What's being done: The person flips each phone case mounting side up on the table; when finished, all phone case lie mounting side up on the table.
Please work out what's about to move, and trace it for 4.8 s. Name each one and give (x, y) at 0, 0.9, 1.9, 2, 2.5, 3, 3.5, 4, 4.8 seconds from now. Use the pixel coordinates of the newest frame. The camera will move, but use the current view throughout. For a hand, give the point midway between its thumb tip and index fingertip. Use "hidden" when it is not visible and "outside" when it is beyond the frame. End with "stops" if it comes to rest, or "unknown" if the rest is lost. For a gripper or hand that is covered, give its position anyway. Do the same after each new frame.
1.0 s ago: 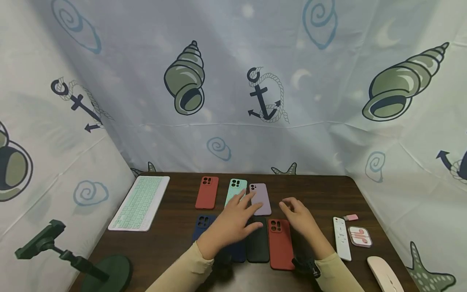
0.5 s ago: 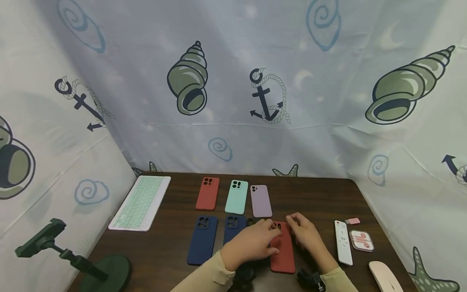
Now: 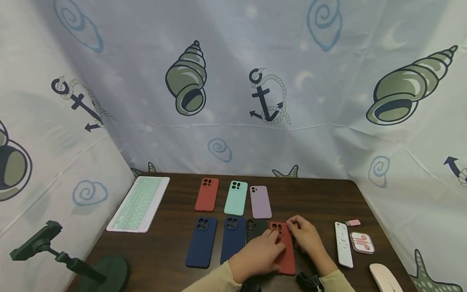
red phone case: (282, 247) (282, 243) (285, 237) stops
left hand: (278, 259) (277, 255) (287, 247) (287, 247) (281, 240) (279, 236) (274, 237) (272, 239) (264, 232)
right hand: (281, 222) (282, 219) (284, 212) (283, 212) (279, 217) (279, 220) (284, 219) (287, 218) (274, 216)

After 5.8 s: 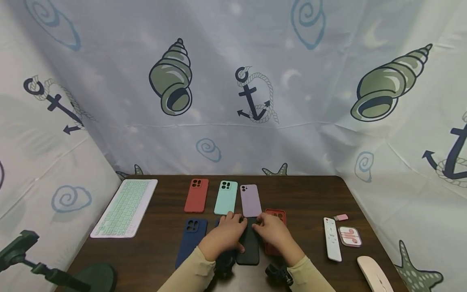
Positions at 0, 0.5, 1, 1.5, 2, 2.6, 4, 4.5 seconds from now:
left hand: (241, 235) (242, 235) (246, 233) (251, 228) (255, 224) (250, 224) (242, 229) (229, 222)
right hand: (248, 223) (248, 222) (251, 219) (251, 215) (249, 215) (246, 220) (254, 221) (238, 220)

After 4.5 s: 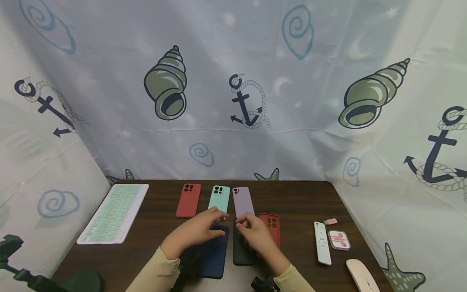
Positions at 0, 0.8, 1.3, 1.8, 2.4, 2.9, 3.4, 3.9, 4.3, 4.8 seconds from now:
left hand: (222, 226) (214, 244) (213, 244) (215, 240) (221, 237) (222, 234) (219, 229) (214, 225) (210, 226) (206, 225)
right hand: (230, 223) (220, 228) stops

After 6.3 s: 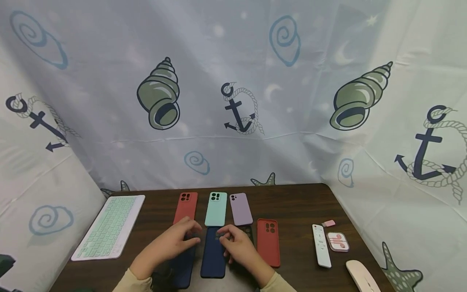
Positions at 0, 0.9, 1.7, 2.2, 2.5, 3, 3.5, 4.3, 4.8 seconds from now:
left hand: (195, 236) (171, 240) (174, 241) (174, 241) (174, 241) (179, 234) (180, 227) (180, 224) (178, 228)
right hand: (213, 235) (190, 246) (190, 246) (190, 246) (189, 245) (186, 250) (183, 251) (188, 252) (186, 253)

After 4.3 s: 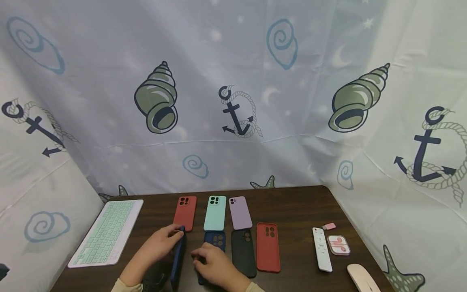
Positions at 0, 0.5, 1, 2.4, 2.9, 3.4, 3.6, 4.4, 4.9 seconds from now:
navy blue phone case: (178, 259) (183, 260) (181, 261) (183, 268) stops
left hand: (178, 229) (176, 233) (173, 238) (174, 243) (176, 217) (179, 216) stops
right hand: (186, 257) (185, 258) (187, 256) (189, 251) (189, 220) stops

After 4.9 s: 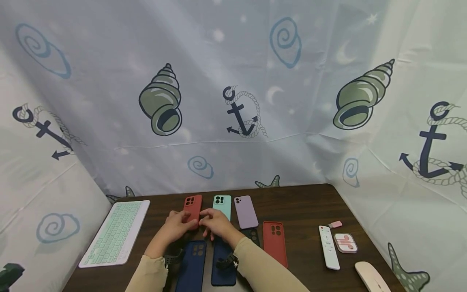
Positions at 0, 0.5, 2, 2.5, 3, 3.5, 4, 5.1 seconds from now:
left hand: (188, 217) (186, 216) (181, 212) (177, 213) (176, 218) (175, 218) (199, 211) (215, 219)
right hand: (194, 217) (190, 215) (187, 227) (187, 231) (189, 232) (189, 230) (209, 217) (224, 218)

